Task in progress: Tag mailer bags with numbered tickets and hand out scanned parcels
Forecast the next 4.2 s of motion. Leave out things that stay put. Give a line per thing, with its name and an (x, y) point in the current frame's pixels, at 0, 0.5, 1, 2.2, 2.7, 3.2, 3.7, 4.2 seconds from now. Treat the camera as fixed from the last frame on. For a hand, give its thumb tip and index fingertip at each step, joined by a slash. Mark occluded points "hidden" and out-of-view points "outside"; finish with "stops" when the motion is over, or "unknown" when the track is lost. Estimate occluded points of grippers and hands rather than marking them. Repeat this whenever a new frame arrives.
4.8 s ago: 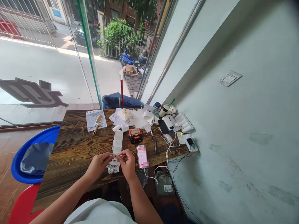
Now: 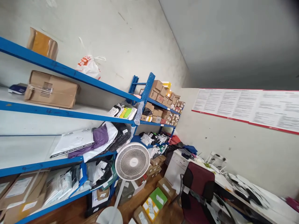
purple mailer bag: (93, 141) (93, 141) (95, 143) (77, 146) stops
soft white mailer bag: (107, 138) (107, 138) (107, 138) hidden (95, 134) stops

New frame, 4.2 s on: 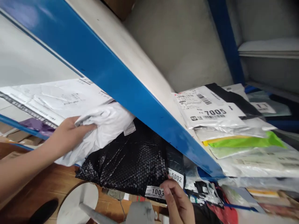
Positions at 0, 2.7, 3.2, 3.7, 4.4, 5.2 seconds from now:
ticket numbered 1003: (156, 192) hidden hidden outside (127, 182) (123, 167)
purple mailer bag: (37, 125) (37, 125) (102, 136) (95, 122) (90, 120) (102, 137)
soft white mailer bag: (100, 128) (126, 154) stops
left hand: (97, 126)/(93, 129) (85, 184)/(99, 170) (84, 160)/(102, 146) (91, 126)/(99, 122) (91, 131)/(95, 122) (120, 166)/(123, 164)

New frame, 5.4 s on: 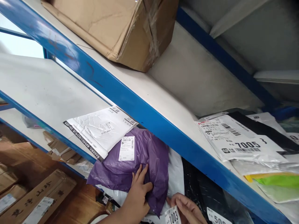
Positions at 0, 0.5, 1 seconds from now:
ticket numbered 1003: (157, 194) (154, 183) (150, 184)
left hand: (148, 199)/(152, 196) (149, 204)/(156, 185) (103, 176)/(98, 170)

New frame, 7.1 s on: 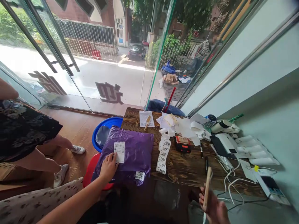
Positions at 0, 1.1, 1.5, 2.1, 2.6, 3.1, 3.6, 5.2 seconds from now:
smartphone with charging cable: (207, 188) (175, 156) (173, 159) (177, 161) (176, 162) (177, 160) stops
left hand: (115, 161)/(116, 153) (118, 162)/(114, 153) (116, 164)/(115, 153) (116, 164)/(116, 153) (115, 165)/(118, 152) (116, 164)/(119, 150) (158, 149)/(158, 149) (179, 146)/(174, 145)
right hand: (216, 194)/(204, 186) (176, 166)/(174, 149) (175, 166)/(172, 151) (179, 167)/(176, 153) (178, 168)/(175, 154) (179, 171)/(175, 153) (180, 172)/(176, 151) (186, 158)/(178, 152)

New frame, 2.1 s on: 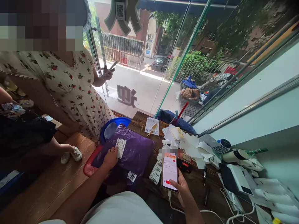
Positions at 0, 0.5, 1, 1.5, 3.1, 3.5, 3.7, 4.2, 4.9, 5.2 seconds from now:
left hand: (116, 157)/(118, 147) (114, 157)/(119, 147) (115, 157)/(121, 145) (154, 154)/(156, 155) (176, 158)/(171, 156) unknown
right hand: (170, 177)/(172, 165) (169, 178)/(171, 165) (170, 181)/(171, 164) (170, 181)/(172, 162) (180, 171)/(174, 164) stops

